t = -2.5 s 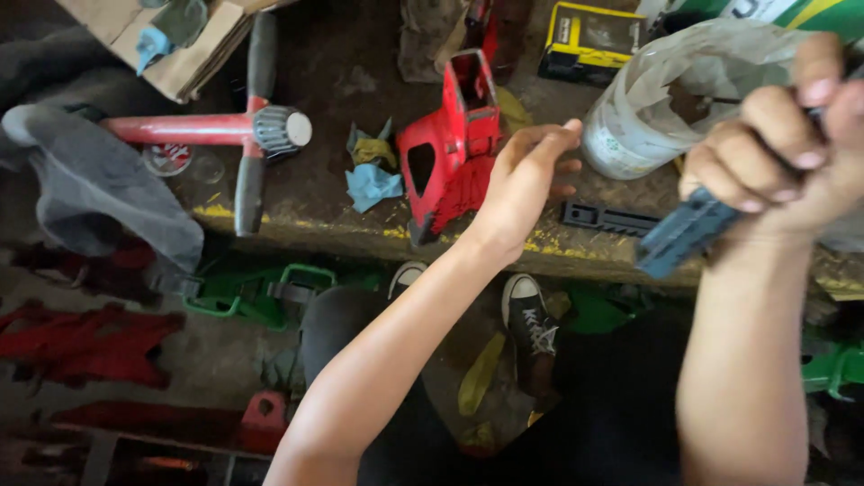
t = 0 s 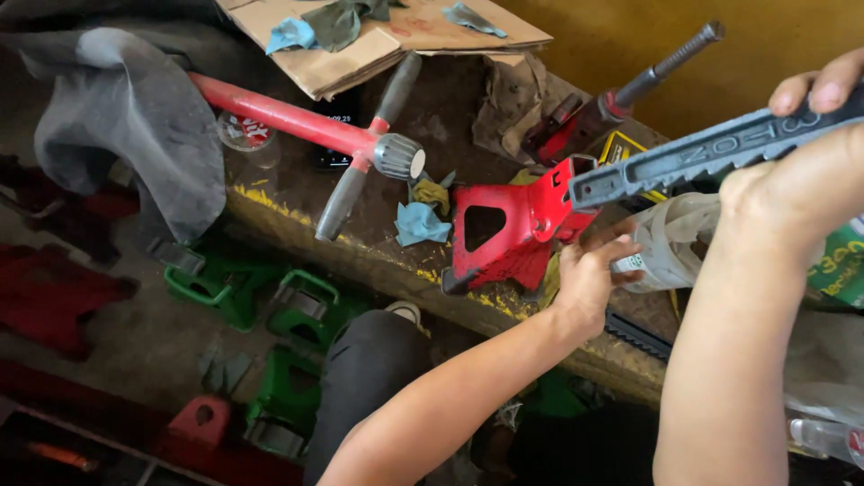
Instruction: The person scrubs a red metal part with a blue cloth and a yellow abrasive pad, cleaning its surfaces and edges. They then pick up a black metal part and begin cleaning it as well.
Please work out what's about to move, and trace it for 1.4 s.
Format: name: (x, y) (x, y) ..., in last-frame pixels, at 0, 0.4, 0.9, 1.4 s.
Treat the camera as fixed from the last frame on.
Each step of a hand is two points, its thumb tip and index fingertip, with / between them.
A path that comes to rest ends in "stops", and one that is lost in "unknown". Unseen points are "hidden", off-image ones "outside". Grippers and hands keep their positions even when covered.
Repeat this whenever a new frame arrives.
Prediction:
dark toothed metal ratchet bar: (722, 146) (721, 131) (709, 133) (679, 124)
left hand: (624, 241)/(626, 224) (626, 245)/(628, 246) (627, 236)/(630, 241) (633, 234)/(628, 227)
right hand: outside outside/(825, 79) (848, 31)/(813, 39) (693, 81)/(727, 71)

